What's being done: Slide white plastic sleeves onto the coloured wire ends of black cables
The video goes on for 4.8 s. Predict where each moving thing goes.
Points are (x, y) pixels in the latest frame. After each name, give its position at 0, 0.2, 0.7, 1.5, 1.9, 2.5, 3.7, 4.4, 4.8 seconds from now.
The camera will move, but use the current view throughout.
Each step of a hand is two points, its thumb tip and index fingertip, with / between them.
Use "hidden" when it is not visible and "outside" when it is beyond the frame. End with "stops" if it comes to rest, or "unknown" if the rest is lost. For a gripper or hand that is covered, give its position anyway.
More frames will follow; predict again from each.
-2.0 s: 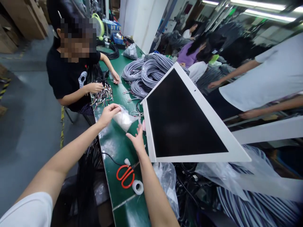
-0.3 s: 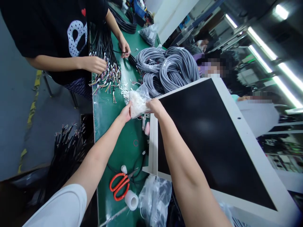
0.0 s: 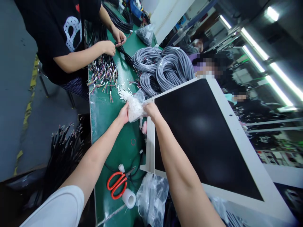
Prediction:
clear plastic bag of white sleeves: (136, 107) (135, 107) (135, 109) (135, 112) (138, 119) (152, 202) outside outside outside
left hand: (129, 101)/(134, 101) (128, 101)/(135, 101) (127, 102)/(134, 103) (129, 103)/(133, 103) (137, 107)/(140, 105) outside/(152, 190) outside outside outside

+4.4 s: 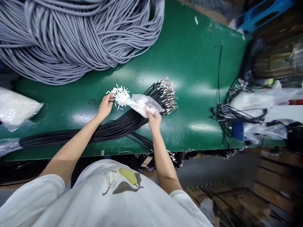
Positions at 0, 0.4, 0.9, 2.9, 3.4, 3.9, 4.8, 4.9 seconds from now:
clear plastic bag of white sleeves: (145, 105) (139, 101) (59, 79) (44, 72) stops
left hand: (110, 103)/(114, 94) (116, 112)/(115, 98) (53, 93)/(52, 89) (112, 161)/(116, 158) unknown
right hand: (147, 110)/(148, 106) (139, 107)/(139, 102) (88, 115)/(88, 107) (109, 148)/(108, 146) (141, 150)/(140, 145) (147, 143)/(146, 141) (162, 146)/(161, 138) (158, 142)/(157, 135)

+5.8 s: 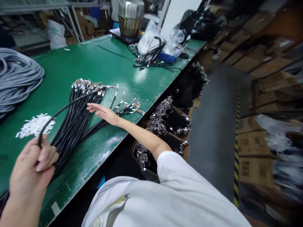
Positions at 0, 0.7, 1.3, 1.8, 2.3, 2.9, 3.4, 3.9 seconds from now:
black cable with coloured wire ends: (46, 125) (99, 128) (103, 140) (78, 220) (54, 188) (53, 182) (50, 185) (59, 186)
left hand: (49, 138)/(52, 135) (98, 137)/(100, 137) (100, 152)/(105, 152) (63, 161)/(63, 164) (48, 150)/(53, 155) (49, 149)/(53, 149) (43, 148)/(42, 151) (46, 152)/(47, 155)
right hand: (93, 111)/(86, 107) (117, 87)/(114, 87) (109, 90)/(104, 92) (66, 174)/(68, 170) (36, 151)/(44, 152) (44, 144)/(52, 144) (36, 156)/(49, 148) (51, 149)/(52, 152)

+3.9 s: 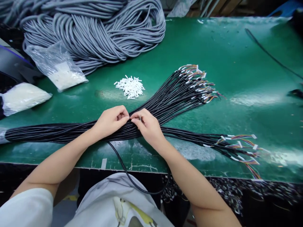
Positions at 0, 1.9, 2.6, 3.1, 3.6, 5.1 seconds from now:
black cable with coloured wire ends: (120, 159) (110, 161) (117, 154) (118, 155) (119, 155) (117, 157)
left hand: (129, 118)/(126, 121) (120, 131)/(121, 124) (123, 126)/(126, 122) (125, 127)/(127, 123) (127, 129)/(128, 127) (123, 121)/(120, 125)
right hand: (133, 118)/(131, 121) (131, 130)/(131, 128) (132, 124)/(129, 127) (132, 124)/(130, 128) (131, 125)/(129, 128) (128, 118)/(132, 122)

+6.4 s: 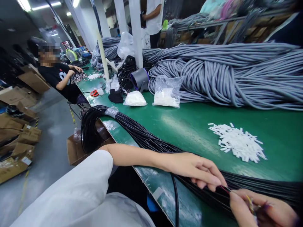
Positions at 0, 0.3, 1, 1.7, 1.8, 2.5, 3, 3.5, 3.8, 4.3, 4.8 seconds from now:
black cable with coloured wire ends: (176, 195) (177, 201) (199, 215) (200, 215) (199, 215) (198, 218) (199, 218) stops
left hand: (228, 194)/(221, 186) (223, 188)/(222, 185) (238, 198)/(218, 182) (239, 193)/(219, 177) (236, 190)/(219, 176) (228, 187)/(218, 180) (226, 185)/(218, 180) (234, 191)/(227, 183) (240, 198)/(224, 183) (239, 202)/(219, 184) (232, 186)/(221, 175)

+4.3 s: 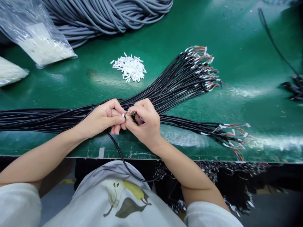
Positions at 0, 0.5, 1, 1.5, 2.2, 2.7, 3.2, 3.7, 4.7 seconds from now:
left hand: (130, 118)/(122, 114) (125, 110)/(121, 107) (125, 107)/(122, 106) (122, 112)/(123, 113) (122, 110)/(118, 111) (122, 108)/(117, 109) (121, 109)/(117, 109) (116, 106)/(112, 106) (123, 113)/(123, 114)
right hand: (128, 113)/(128, 116) (129, 109)/(130, 108) (127, 110)/(131, 109) (126, 114)/(128, 114) (127, 113)/(128, 115) (136, 103)/(133, 107) (126, 114)/(131, 112) (137, 113)/(138, 114) (133, 107)/(136, 110)

